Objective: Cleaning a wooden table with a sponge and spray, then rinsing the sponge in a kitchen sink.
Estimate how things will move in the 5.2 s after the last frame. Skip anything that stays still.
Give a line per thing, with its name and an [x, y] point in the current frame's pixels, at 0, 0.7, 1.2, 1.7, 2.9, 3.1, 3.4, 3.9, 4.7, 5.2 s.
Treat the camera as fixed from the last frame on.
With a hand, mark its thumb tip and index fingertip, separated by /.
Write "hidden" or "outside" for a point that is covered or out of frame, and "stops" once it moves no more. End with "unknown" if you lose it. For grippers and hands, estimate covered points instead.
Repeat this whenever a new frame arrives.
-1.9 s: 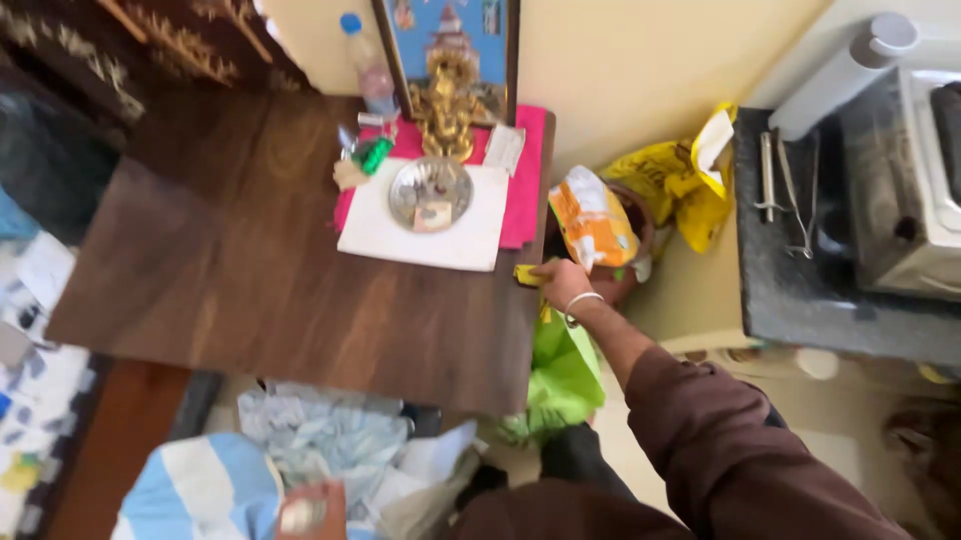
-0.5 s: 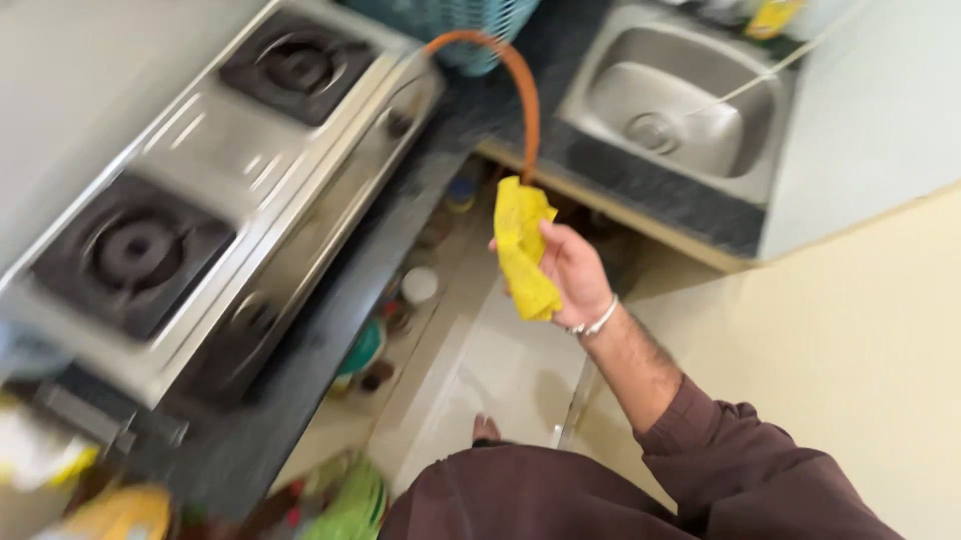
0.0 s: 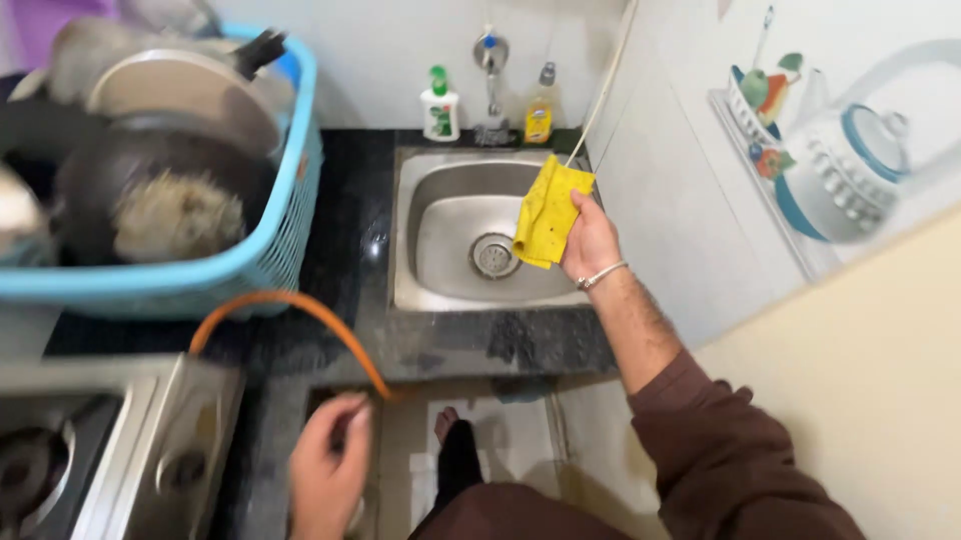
yellow sponge cloth: [550, 212] [539, 176] [517, 173] [522, 179] [523, 164] [519, 156] [507, 178] [507, 163] [506, 180] [512, 171]
left hand: [357, 409]/[350, 396] [550, 78]/[553, 77] [495, 145]/[489, 143] [521, 167]/[522, 169] [500, 182]/[496, 179] [507, 166]/[507, 166] [498, 168]/[498, 168] [505, 164]/[513, 161] [505, 170]/[503, 171] [504, 164]/[514, 170]
right hand: [576, 186]/[548, 176] [551, 157]/[546, 166] [526, 164]/[523, 166] [533, 156]/[532, 164] [550, 140]/[543, 146] [542, 134]/[537, 136] [520, 164]/[519, 162] [506, 163]/[500, 162] [504, 162]/[505, 161] [511, 170]/[511, 171]

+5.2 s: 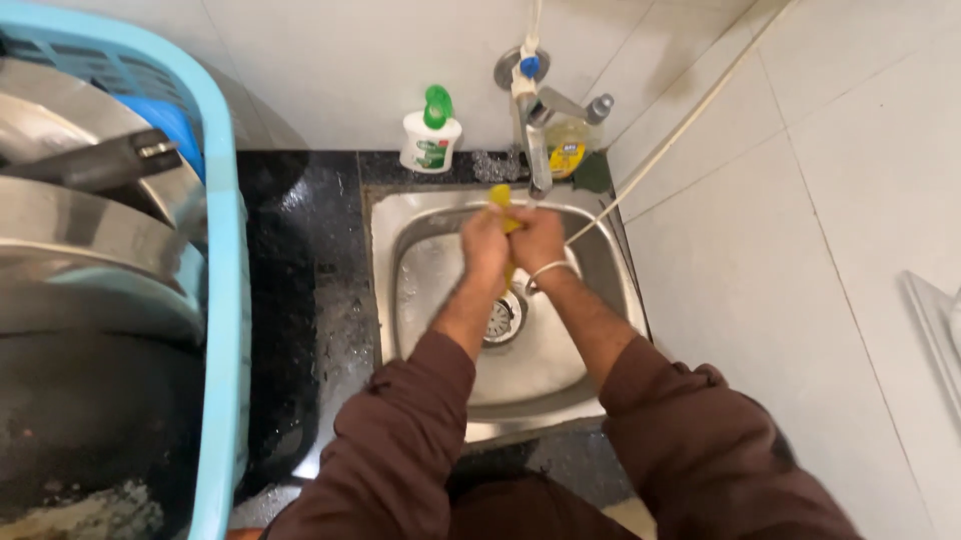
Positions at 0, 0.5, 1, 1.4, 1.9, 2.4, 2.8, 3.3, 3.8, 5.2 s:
yellow sponge cloth: [506, 219] [500, 237] [537, 236] [491, 225] [467, 258] [441, 234] [420, 241] [432, 237] [466, 256] [494, 293]
chrome tap lever: [559, 102] [559, 102] [559, 102] [559, 102] [559, 102] [547, 80] [518, 72] [530, 58] stops
left hand: [493, 206]/[506, 211] [456, 221]/[465, 222] [490, 221]/[489, 215] [427, 209]/[440, 211] [443, 231]/[445, 235] [435, 236]/[430, 224] [413, 232]/[410, 222] [412, 225]/[410, 215] [456, 305]/[468, 288] [490, 302]/[478, 308]
right hand: [506, 223]/[505, 221] [541, 201]/[533, 206] [562, 199]/[551, 204] [542, 194]/[532, 205] [474, 244]/[469, 250] [536, 121]/[524, 108] [510, 123]/[514, 115] [445, 264]/[434, 251] [456, 255]/[448, 260] [499, 312]/[485, 289]

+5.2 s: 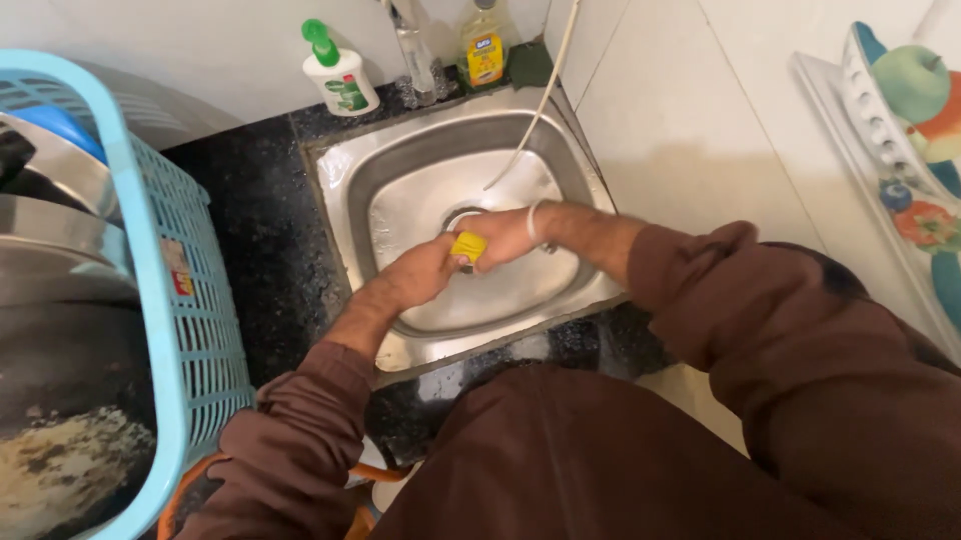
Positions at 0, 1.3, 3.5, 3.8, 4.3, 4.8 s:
yellow sponge cloth: [468, 247] [464, 202] outside outside outside outside
left hand: [465, 257]/[460, 266] [472, 193]/[472, 218] outside outside outside outside
right hand: [477, 265]/[461, 246] [484, 198]/[482, 183] outside outside outside outside

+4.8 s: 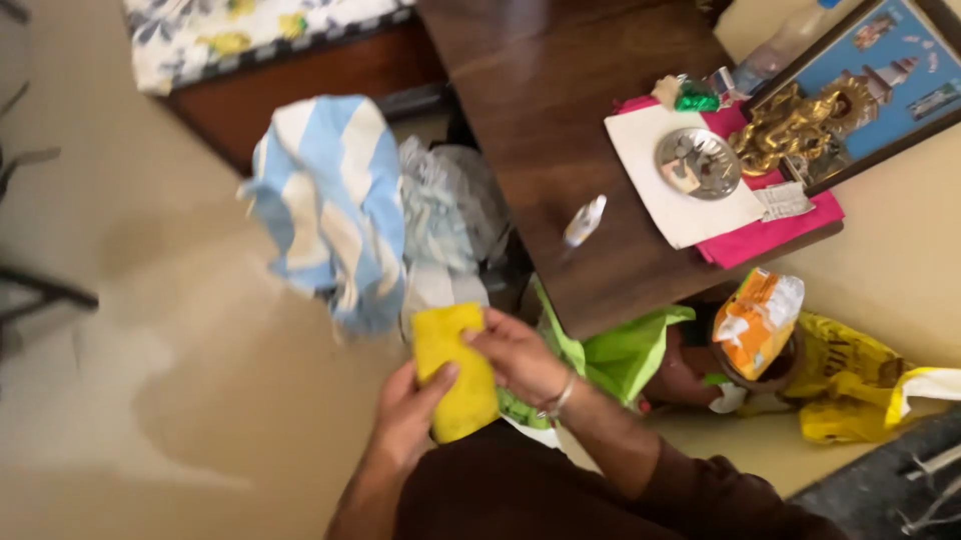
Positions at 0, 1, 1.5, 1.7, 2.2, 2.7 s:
yellow sponge cloth: [455, 369] [341, 185] [393, 160] [395, 151] [408, 153] [418, 157]
small clear spray bottle: [584, 222] [586, 64] [629, 88] [622, 95] [628, 83] [695, 149]
left hand: [453, 367]/[462, 353] [330, 181]/[337, 176] [388, 153]/[397, 152] [391, 148]/[399, 147] [400, 147]/[411, 146] [410, 151]/[419, 151]
right hand: [479, 328]/[460, 319] [602, 56]/[600, 12] [625, 100]/[720, 32] [605, 116]/[704, 44] [608, 109]/[703, 41] [671, 155]/[722, 134]

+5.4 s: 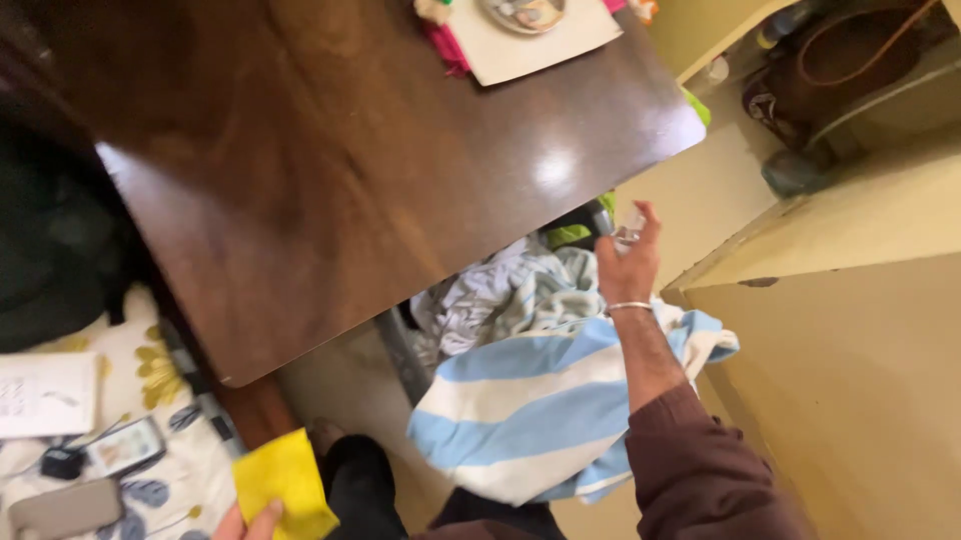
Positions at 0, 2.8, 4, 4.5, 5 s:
yellow sponge cloth: [285, 486] hidden [240, 485] [206, 504] [182, 522]
small clear spray bottle: [628, 229] [466, 186] [531, 280] [558, 244] [532, 226]
right hand: [611, 236]/[645, 199] [460, 185]/[479, 128] [524, 272]/[547, 220] [543, 241]/[570, 207] [527, 223]/[555, 190]

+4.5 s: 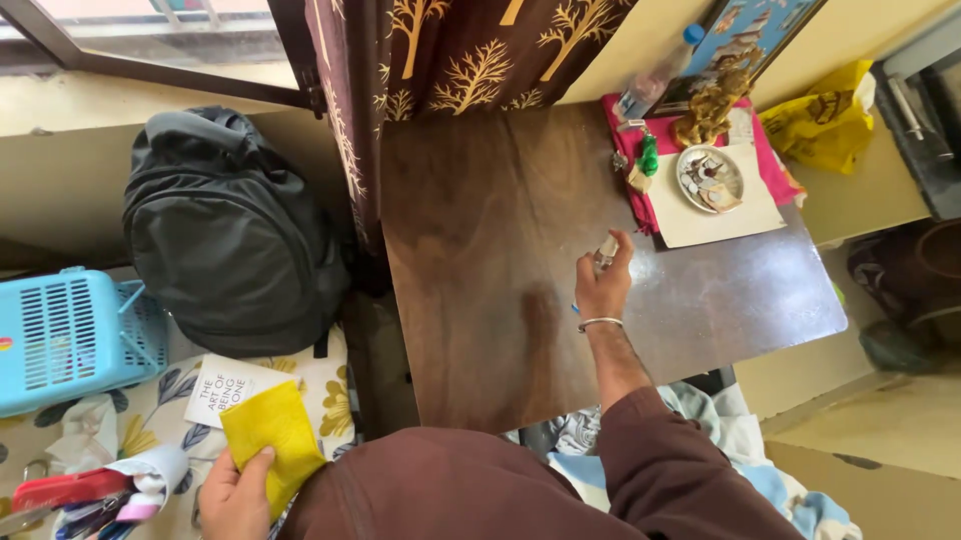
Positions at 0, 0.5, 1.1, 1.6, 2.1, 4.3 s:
yellow sponge cloth: [275, 440] [255, 450] [258, 476] [256, 497] [283, 420] [255, 504]
small clear spray bottle: [601, 261] [579, 243] [476, 148] [467, 158] [474, 280] [586, 321]
left hand: [267, 451]/[265, 431] [251, 461]/[248, 440] [251, 486]/[250, 467] [249, 510]/[240, 488] [272, 431]/[276, 416] [262, 519]/[268, 492]
right hand: [587, 257]/[614, 229] [574, 240]/[603, 213] [460, 164]/[471, 126] [470, 163]/[482, 125] [460, 288]/[459, 256] [570, 322]/[614, 298]

